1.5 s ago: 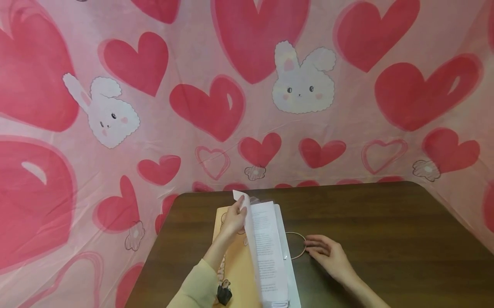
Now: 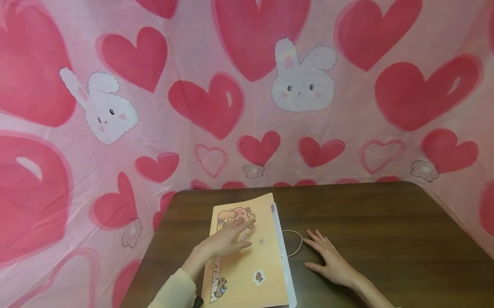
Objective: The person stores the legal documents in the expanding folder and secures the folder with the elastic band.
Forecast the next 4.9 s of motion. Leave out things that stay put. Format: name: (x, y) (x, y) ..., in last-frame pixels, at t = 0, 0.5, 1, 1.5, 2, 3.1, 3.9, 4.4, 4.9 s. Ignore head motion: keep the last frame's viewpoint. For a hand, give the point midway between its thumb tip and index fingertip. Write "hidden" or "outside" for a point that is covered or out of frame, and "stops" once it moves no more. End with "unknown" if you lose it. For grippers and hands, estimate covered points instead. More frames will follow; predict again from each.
elastic band loop: (293, 243) (293, 243) (293, 243) (291, 241) (288, 240) (283, 240) (274, 240) (268, 241) hidden
left hand: (253, 233) (219, 240) (217, 247) unknown
right hand: (303, 254) (304, 255) (303, 251) (296, 245) (287, 238) (279, 233) (270, 238) (266, 245) unknown

